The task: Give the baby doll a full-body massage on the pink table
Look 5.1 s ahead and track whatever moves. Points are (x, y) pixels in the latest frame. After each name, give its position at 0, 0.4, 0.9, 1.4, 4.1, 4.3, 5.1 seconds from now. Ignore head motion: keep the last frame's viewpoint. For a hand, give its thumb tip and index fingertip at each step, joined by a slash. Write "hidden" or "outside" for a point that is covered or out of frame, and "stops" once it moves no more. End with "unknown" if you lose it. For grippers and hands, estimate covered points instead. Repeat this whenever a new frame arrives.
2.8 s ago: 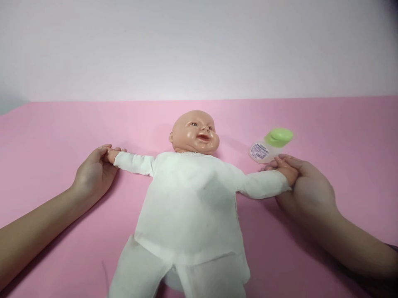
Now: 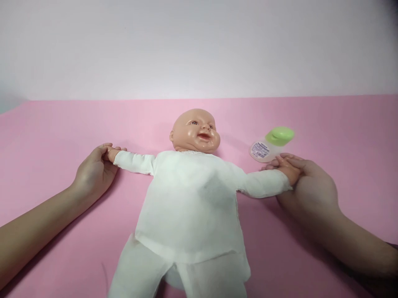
left hand: (110, 150)/(110, 146) (110, 151)/(109, 145) (111, 150)/(109, 145) (111, 150)/(109, 146) (137, 146)/(146, 136) (137, 143)/(146, 134) (138, 193)/(133, 196)
right hand: (282, 164)/(287, 159) (283, 164)/(290, 158) (282, 164)/(287, 158) (281, 163)/(285, 159) (239, 158)/(230, 146) (242, 155)/(230, 149) (255, 231)/(249, 229)

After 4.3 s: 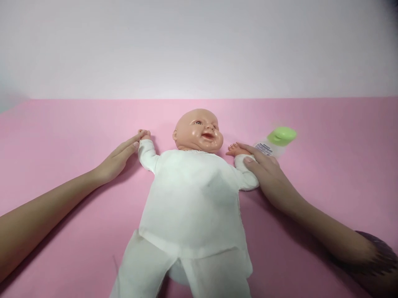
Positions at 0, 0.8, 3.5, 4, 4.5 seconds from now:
left hand: (140, 142)/(148, 133) (140, 191)/(136, 194) (133, 173)/(131, 151) (140, 196)/(138, 207) (134, 173)/(123, 165)
right hand: (244, 154)/(232, 148) (257, 229)/(251, 227) (268, 195)/(275, 163) (264, 237)/(243, 234) (273, 183)/(299, 156)

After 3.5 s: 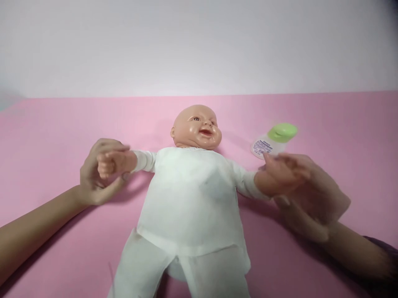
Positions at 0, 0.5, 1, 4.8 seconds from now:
left hand: (131, 171)/(128, 150) (138, 194)/(137, 205) (132, 171)/(120, 163) (133, 151)/(141, 135)
right hand: (267, 191)/(274, 160) (263, 233)/(242, 231) (272, 179)/(299, 151) (260, 150)/(250, 141)

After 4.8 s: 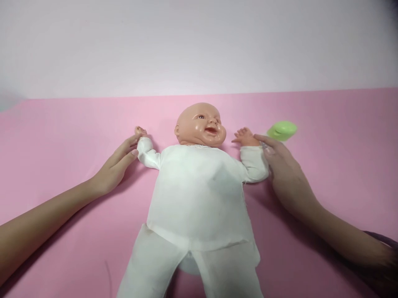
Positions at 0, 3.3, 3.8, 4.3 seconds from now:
left hand: (137, 150)/(144, 134) (145, 195)/(144, 203) (130, 173)/(122, 159) (124, 147)/(122, 148)
right hand: (262, 147)/(252, 138) (251, 224)/(254, 233) unknown

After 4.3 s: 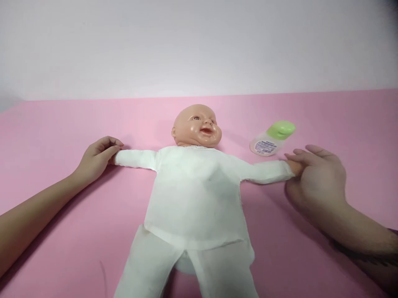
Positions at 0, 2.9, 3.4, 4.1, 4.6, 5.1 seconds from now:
baby doll in white outfit: (196, 197) (192, 201) (193, 185) (204, 241) (204, 237) (198, 228)
left hand: (123, 148)/(121, 149) outside unknown
right hand: (289, 158)/(305, 148) (307, 182)/(317, 167) (303, 182)/(314, 168) (274, 178)/(283, 146) (347, 151)/(361, 132) (365, 145)/(352, 142)

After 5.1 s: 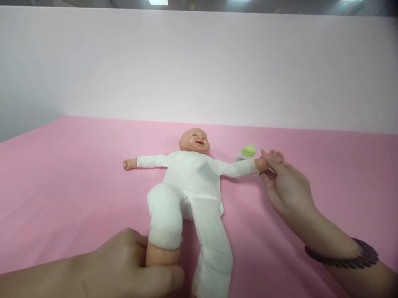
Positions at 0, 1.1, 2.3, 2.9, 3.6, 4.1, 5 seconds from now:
baby doll in white outfit: (193, 183) (193, 183) (193, 182) (195, 181) (194, 189) (212, 211) (218, 234)
left hand: outside/(178, 287) (181, 291)/(186, 266) outside/(202, 296) (195, 215)/(202, 211) outside unknown
right hand: (266, 150)/(266, 150) (261, 152)/(266, 154) (265, 152)/(273, 156) (214, 159)/(210, 148) (261, 163)/(261, 163) (267, 164)/(265, 162) (224, 190)/(219, 166)

